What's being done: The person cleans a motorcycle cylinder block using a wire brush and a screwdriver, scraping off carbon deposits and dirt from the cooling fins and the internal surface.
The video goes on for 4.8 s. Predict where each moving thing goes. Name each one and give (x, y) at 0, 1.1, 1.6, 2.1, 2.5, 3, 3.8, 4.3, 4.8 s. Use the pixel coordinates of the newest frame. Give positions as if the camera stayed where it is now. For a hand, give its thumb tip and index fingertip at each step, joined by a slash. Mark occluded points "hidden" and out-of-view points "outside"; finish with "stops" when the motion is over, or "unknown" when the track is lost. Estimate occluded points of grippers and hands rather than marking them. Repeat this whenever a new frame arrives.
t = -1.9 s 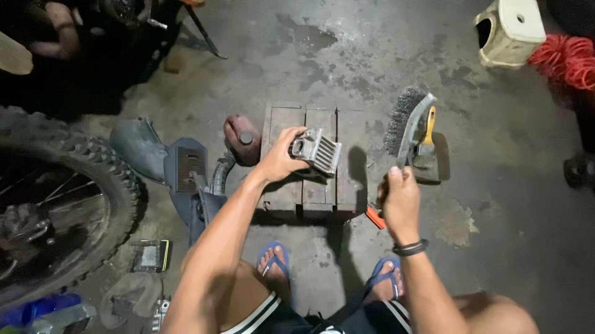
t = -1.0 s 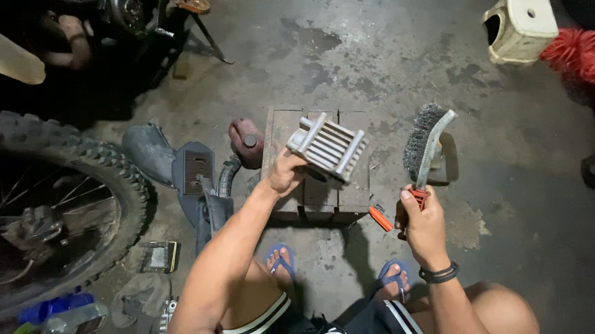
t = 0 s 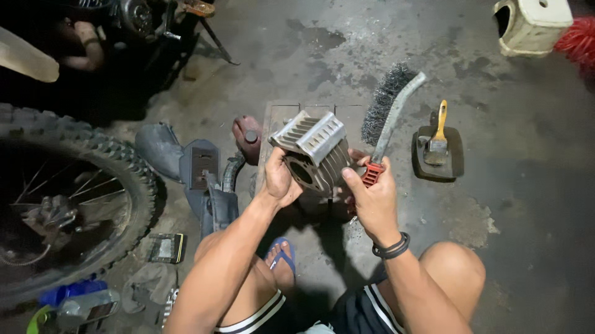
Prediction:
finned metal cylinder block: (311, 151) (314, 147) (336, 144) (347, 146) (345, 146) (337, 150) (352, 178) (366, 177) (364, 175)
wire brush with red handle: (385, 133) (411, 130) (414, 134) (417, 133) (401, 138) (395, 139) (398, 153) (415, 153) (410, 150)
left hand: (299, 140)/(318, 137) (297, 139)/(327, 141) (306, 148)/(341, 143) (339, 172)/(330, 137) (337, 164)/(324, 144) (333, 173)/(311, 141) (337, 201)/(318, 159) (347, 213)/(327, 160) (352, 210)/(331, 157)
right hand: (347, 168)/(363, 164) (360, 172)/(374, 166) (374, 160)/(384, 157) (390, 154)/(383, 156) (380, 158)/(377, 165) (368, 165)/(371, 167) (369, 200)/(372, 188) (383, 203)/(381, 189) (384, 193)/(376, 181)

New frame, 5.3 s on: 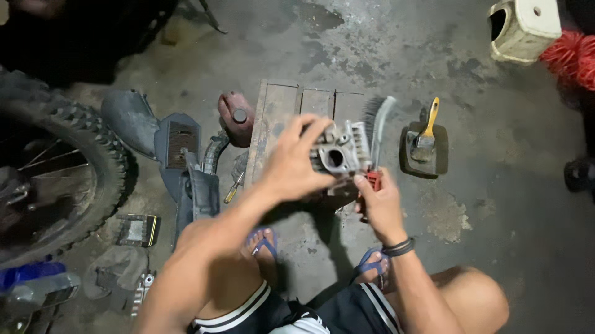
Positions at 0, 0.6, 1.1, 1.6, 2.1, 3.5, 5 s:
finned metal cylinder block: (338, 150) (306, 144) (300, 143) (302, 143) stops
wire brush with red handle: (376, 148) (353, 174) (344, 177) (331, 186) (345, 169) (341, 180) (342, 170)
left hand: (341, 180)/(334, 123) (299, 165)/(309, 120) (292, 171)/(316, 111) (285, 165)/(312, 125) stops
right hand: (357, 177)/(362, 171) (366, 205)/(370, 185) (379, 217)/(369, 190) (360, 224)/(351, 200) (375, 207)/(370, 179) (380, 217)/(363, 193) (378, 206)/(369, 179)

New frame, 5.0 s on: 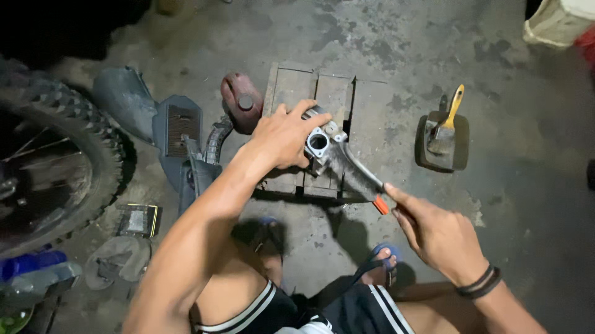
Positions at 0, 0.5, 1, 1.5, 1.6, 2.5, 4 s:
wire brush with red handle: (361, 173) (359, 180) (355, 186) (357, 184) (367, 168) (364, 168) (356, 178)
right hand: (399, 216)/(391, 187) (401, 216)/(386, 192) (390, 233)/(380, 200) (399, 225)/(383, 202) (398, 210)/(392, 181) (401, 207)/(388, 178) (394, 219)/(382, 189)

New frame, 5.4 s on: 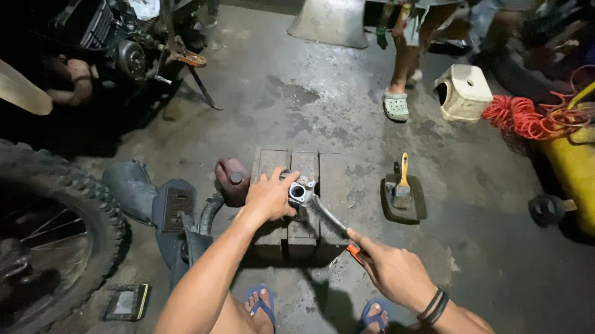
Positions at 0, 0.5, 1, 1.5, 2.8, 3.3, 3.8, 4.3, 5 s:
wire brush with red handle: (333, 221) (334, 210) (331, 221) (332, 208) (332, 204) (332, 213) (330, 216) (332, 207) (384, 203)
right hand: (360, 258)/(350, 230) (361, 247)/(350, 217) (360, 265)/(349, 233) (365, 243)/(352, 221) (367, 235)/(351, 214) (369, 246)/(351, 227) (371, 251)/(344, 226) (369, 234)/(350, 219) (403, 233)/(398, 208)

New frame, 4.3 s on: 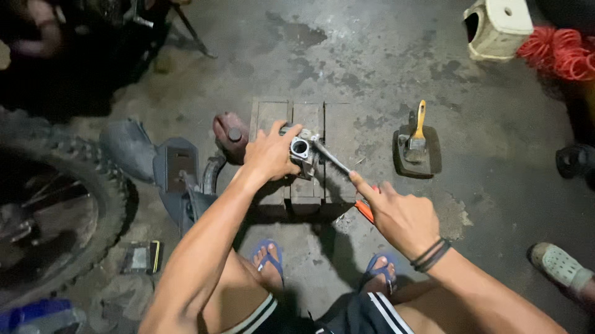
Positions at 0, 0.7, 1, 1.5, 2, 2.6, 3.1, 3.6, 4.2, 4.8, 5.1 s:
finned metal cylinder block: (300, 150) (302, 151) (302, 151) (302, 153) (303, 124) (303, 121) (301, 124) (305, 127) (303, 121) stops
wire brush with red handle: (337, 164) (396, 158) (395, 162) (379, 163) (395, 160) (419, 173) (400, 171) (359, 135) (330, 130) (337, 153) (333, 159)
left hand: (296, 170)/(300, 128) (300, 172)/(298, 127) (303, 172)/(307, 126) (299, 175)/(307, 130) (307, 151)/(300, 107) (306, 144)/(297, 104) (304, 149)/(300, 100) (303, 151)/(302, 109) (301, 144)/(299, 105) stops
right hand: (378, 194)/(357, 177) (416, 191)/(412, 164) (408, 189)/(413, 179) (392, 189)/(396, 178) (404, 193)/(409, 178) (437, 199)/(439, 217) (415, 202)/(408, 214) (355, 162)/(344, 159) (322, 156)/(323, 158) (331, 176)/(339, 172) (326, 186)/(333, 182)

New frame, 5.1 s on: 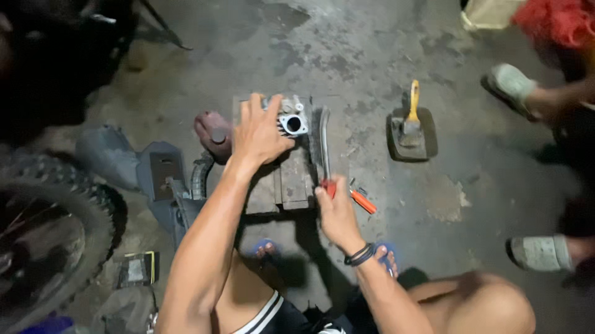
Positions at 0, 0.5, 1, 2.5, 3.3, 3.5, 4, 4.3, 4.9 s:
wire brush with red handle: (324, 160) (344, 112) (317, 136) (334, 166) (347, 133) (327, 168) (349, 155) (353, 177) (335, 141)
right hand: (319, 189)/(327, 184) (327, 146)/(338, 138) (307, 168)/(317, 160) (331, 207)/(337, 204) (336, 174)/(340, 170) (324, 201)/(327, 195) (341, 195)/(346, 190) (356, 211)/(364, 198) (357, 181)/(349, 153)

